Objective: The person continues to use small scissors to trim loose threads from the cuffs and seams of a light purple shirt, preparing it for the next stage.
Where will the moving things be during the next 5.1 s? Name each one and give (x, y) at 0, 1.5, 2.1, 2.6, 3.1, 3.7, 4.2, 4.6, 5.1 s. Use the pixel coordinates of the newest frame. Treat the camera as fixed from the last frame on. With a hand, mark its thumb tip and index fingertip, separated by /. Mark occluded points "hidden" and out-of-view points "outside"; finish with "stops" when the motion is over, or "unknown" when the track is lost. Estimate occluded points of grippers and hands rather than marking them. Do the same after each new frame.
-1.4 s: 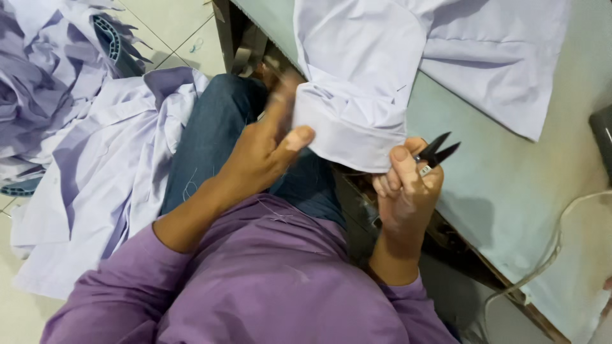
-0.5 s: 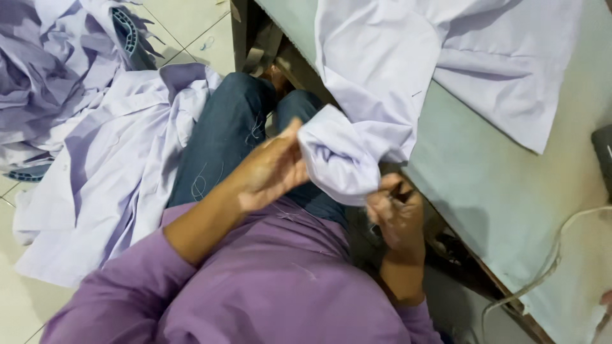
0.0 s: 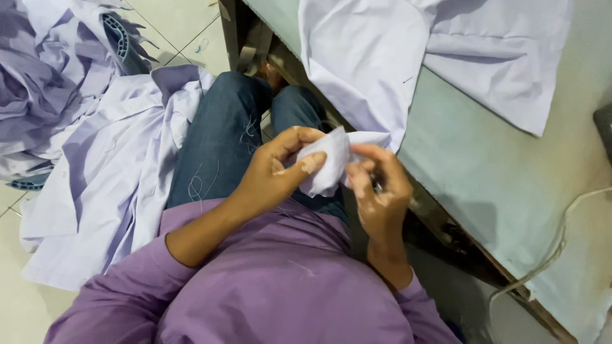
small black thread scissors: (377, 183) (354, 178) (372, 175) (361, 162) (378, 121) (360, 171) (370, 191) (362, 162) (344, 228)
left hand: (329, 158)/(329, 134) (322, 159)/(327, 157) (328, 165)/(333, 160) (272, 110)/(284, 116) (246, 115)/(295, 105) (273, 126)/(290, 113) (266, 116)/(282, 108) (284, 130)/(296, 121) (285, 127)/(296, 121)
right hand: (350, 162)/(353, 146) (342, 181)/(348, 174) (344, 174)/(347, 158) (335, 162)/(346, 124) (350, 119)/(353, 122) (320, 162)/(338, 141) (336, 188)/(340, 198) (340, 150)/(329, 136) (318, 221)/(318, 223)

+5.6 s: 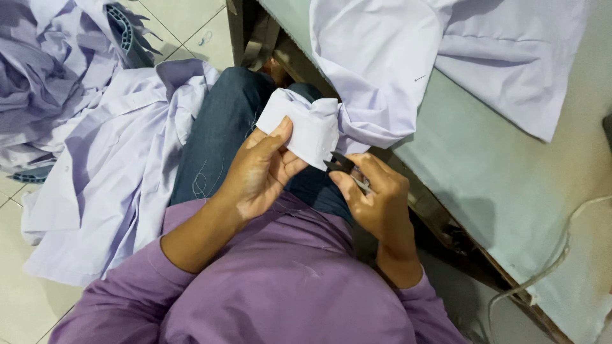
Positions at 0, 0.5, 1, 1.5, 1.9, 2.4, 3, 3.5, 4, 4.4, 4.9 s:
small black thread scissors: (348, 168) (350, 169) (355, 165) (363, 200) (361, 184) (364, 162) (368, 156) (346, 225) (333, 172) (330, 174) (335, 176)
left hand: (287, 119)/(301, 118) (300, 130)/(309, 122) (298, 131)/(305, 120) (294, 127)/(301, 117) (274, 117)/(295, 119) (304, 141)/(312, 129) (314, 148)/(314, 135) (303, 127)/(302, 119) (302, 131)/(309, 132) (304, 140)/(311, 141) (307, 142)/(317, 150)
right hand: (331, 175)/(341, 164) (331, 168)/(339, 170) (341, 164)/(343, 170) (323, 190)/(329, 199) (329, 171)/(330, 164) (341, 161)/(338, 160) (338, 150)/(339, 154) (315, 250)/(312, 227) (315, 173)/(325, 159) (312, 173)/(322, 163) (308, 168)/(315, 161)

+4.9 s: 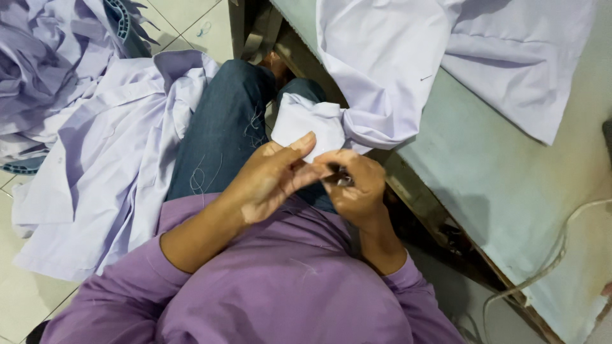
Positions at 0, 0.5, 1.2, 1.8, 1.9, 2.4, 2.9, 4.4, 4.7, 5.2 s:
small black thread scissors: (339, 175) (404, 149) (361, 210) (352, 162) (352, 162) (368, 171) (346, 220) (357, 167) stops
left hand: (312, 140)/(322, 148) (330, 164)/(333, 153) (311, 140)/(319, 133) (316, 143)/(325, 136) (318, 143)/(326, 136) (320, 145)/(327, 139) (303, 138)/(315, 134) (303, 137)/(315, 129) (311, 141)/(322, 135) (318, 145)/(332, 137)
right hand: (312, 166)/(319, 160) (375, 139)/(366, 142) (316, 215)/(335, 218) (339, 163)/(345, 162) (338, 162)/(346, 162) (335, 171)/(354, 160) (314, 220)/(329, 224) (342, 169)/(354, 160) (335, 166)/(347, 161) (335, 167)/(346, 163)

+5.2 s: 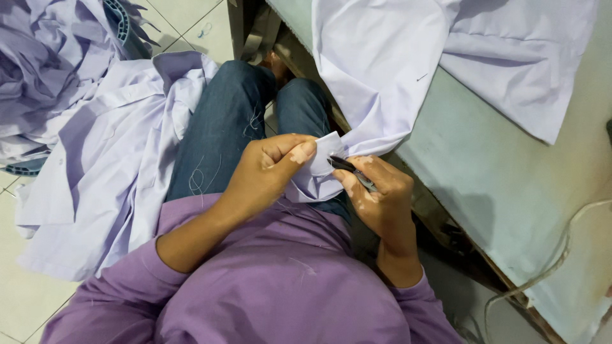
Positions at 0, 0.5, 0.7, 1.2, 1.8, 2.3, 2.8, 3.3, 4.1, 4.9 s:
small black thread scissors: (351, 170) (347, 189) (363, 175) (369, 190) (368, 176) (362, 170) (362, 171) (364, 163) (364, 172) (353, 170)
left hand: (314, 147)/(328, 139) (315, 151)/(331, 143) (324, 157)/(342, 146) (304, 136)/(315, 124) (314, 150)/(313, 142) (311, 144)/(311, 141) (320, 153)/(318, 147) (321, 156)/(320, 147) (315, 150)/(314, 143) (316, 148)/(314, 144)
right hand: (332, 168)/(343, 164) (327, 189)/(335, 183) (328, 177)/(341, 156) (339, 204)/(345, 182) (339, 164)/(339, 170) (344, 176)/(351, 163) (348, 168)/(353, 162) (348, 163)/(352, 158) (337, 154)/(341, 153) (339, 173)/(347, 165)

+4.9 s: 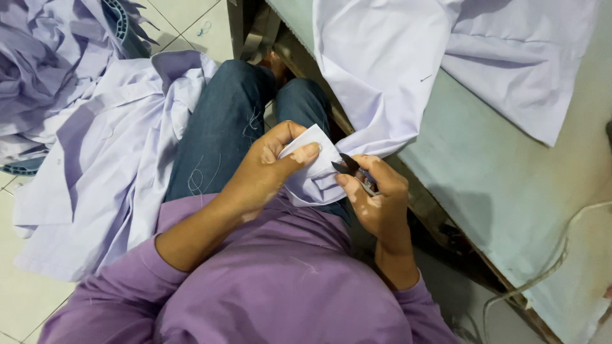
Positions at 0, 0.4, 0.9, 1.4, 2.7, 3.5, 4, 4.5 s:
small black thread scissors: (354, 171) (363, 171) (354, 176) (355, 178) (370, 170) (342, 161) (349, 172) (365, 160)
left hand: (317, 149)/(315, 145) (318, 148)/(316, 146) (321, 150)/(319, 148) (322, 152)/(321, 150) (310, 146)/(322, 131) (318, 155)/(332, 139) (321, 159)/(337, 142) (314, 152)/(324, 137)
right hand: (340, 173)/(348, 166) (346, 170)/(355, 165) (336, 176)/(345, 168) (336, 178)/(345, 169) (355, 167)/(363, 146) (346, 168)/(342, 147) (323, 170)/(328, 158) (347, 144)/(348, 147)

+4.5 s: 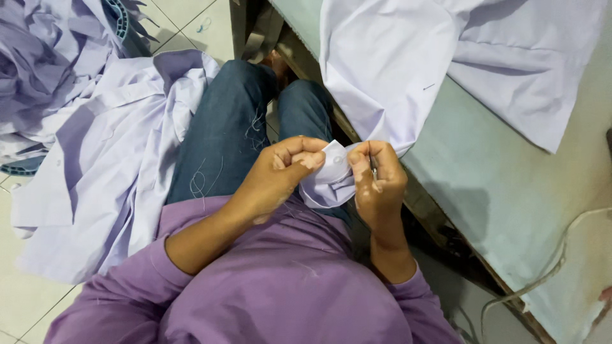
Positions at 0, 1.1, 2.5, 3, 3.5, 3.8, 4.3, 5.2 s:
light purple shirt: (405, 59) (411, 64) (410, 63) (414, 62) (486, 27) (484, 9) outside outside
small black thread scissors: (373, 167) (359, 179) (374, 174) (428, 203) (482, 157) (433, 94) (480, 17) hidden
left hand: (322, 159)/(332, 144) (324, 166)/(330, 148) (323, 170)/(334, 152) (325, 167)/(334, 151) (342, 152)/(358, 142) (339, 175)/(350, 120) outside outside
right hand: (355, 151)/(355, 154) (345, 180)/(355, 178) (360, 171)/(361, 169) (374, 221)/(362, 203) (462, 139)/(441, 136) (412, 83)/(411, 95) (474, 11)/(465, 19) unknown

